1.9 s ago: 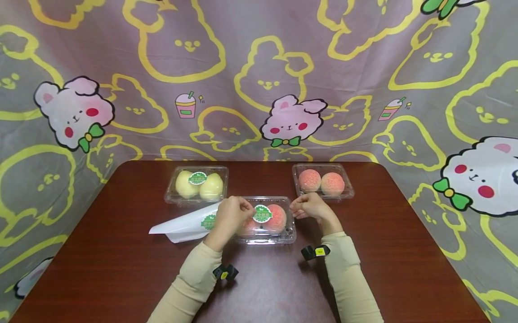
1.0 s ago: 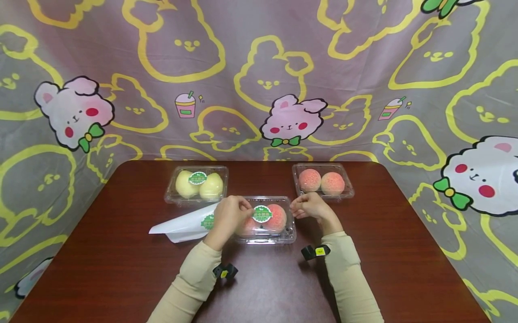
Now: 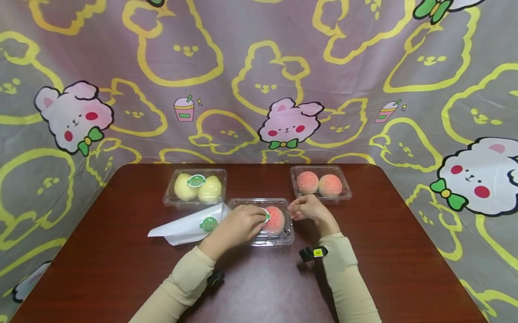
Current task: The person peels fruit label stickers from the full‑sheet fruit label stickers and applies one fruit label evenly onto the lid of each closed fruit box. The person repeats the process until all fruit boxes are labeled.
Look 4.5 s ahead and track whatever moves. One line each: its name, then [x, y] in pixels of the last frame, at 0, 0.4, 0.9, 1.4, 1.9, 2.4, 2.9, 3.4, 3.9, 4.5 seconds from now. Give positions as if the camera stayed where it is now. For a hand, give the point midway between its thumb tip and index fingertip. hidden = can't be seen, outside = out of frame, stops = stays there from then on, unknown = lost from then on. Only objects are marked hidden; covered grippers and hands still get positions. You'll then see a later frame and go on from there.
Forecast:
left hand: [266, 222] [259, 220] [256, 223] [267, 224] [259, 217] [249, 213] [223, 209] [223, 222] [224, 226] [229, 217]
right hand: [289, 210] [289, 210] [289, 210] [289, 209] [289, 209] [290, 210] [290, 215] [290, 218] [291, 220] [292, 214]

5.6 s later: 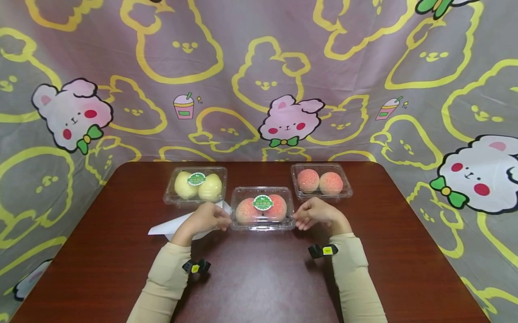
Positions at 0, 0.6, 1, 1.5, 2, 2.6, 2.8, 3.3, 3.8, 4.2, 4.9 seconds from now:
clear box of peaches with green label: [262, 209] [262, 199] [262, 199] [261, 194] [261, 189] [261, 185] stops
left hand: [230, 222] [231, 211] [230, 214] [231, 207] [232, 203] [234, 202] [234, 202] [236, 202] [264, 210] [283, 212] [295, 207]
right hand: [294, 220] [293, 209] [293, 215] [291, 209] [290, 201] [290, 197] [290, 196] [298, 193] [321, 189] [336, 187] [355, 186]

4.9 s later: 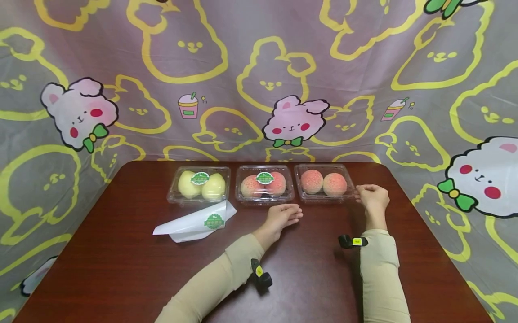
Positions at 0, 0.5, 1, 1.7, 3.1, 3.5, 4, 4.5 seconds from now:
unlabeled clear box of peaches: [325, 183] [325, 183] [325, 183] [326, 184] [329, 200] [329, 200] [330, 203] [332, 212]
left hand: [299, 208] [300, 202] [304, 197] [304, 198] [304, 214] [303, 207] [304, 211] [305, 221]
right hand: [359, 187] [359, 189] [357, 189] [357, 191] [360, 206] [359, 199] [359, 203] [361, 212]

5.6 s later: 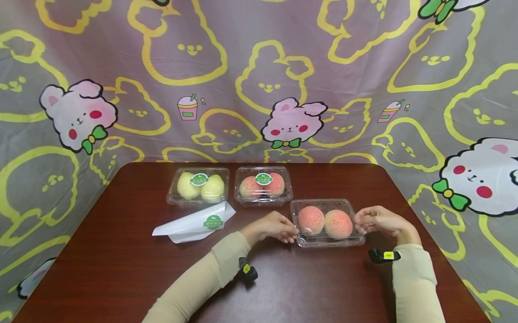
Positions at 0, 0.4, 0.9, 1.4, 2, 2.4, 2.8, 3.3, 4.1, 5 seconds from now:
unlabeled clear box of peaches: [326, 223] [322, 225] [315, 226] [309, 228] [303, 228] [296, 229] [287, 228] [276, 228] [266, 228] [266, 229]
left hand: [298, 234] [293, 236] [284, 238] [278, 239] [271, 239] [262, 239] [253, 239] [241, 240] [230, 240] [203, 212]
right hand: [357, 224] [354, 225] [347, 228] [342, 230] [336, 230] [329, 230] [320, 230] [309, 230] [299, 229] [299, 221]

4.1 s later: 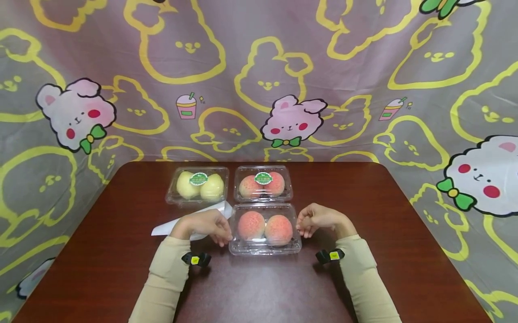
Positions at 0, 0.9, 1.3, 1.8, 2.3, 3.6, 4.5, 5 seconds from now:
white sticker sheet with green label: [173, 225] [173, 225] [196, 223] [197, 224] [194, 218] [224, 204] [248, 221] [251, 222]
left hand: [229, 240] [202, 211] [200, 218] [202, 220] [199, 206] [223, 185] [243, 195] [244, 196]
right hand: [299, 230] [299, 221] [299, 221] [299, 219] [297, 209] [267, 195] stops

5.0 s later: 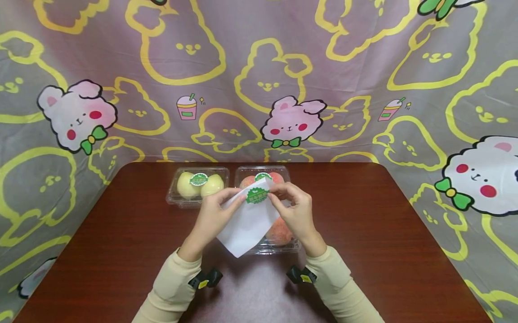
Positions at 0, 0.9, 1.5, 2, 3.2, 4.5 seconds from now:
white sticker sheet with green label: [244, 220] [246, 220] [249, 220] [249, 220] [254, 217] [254, 221]

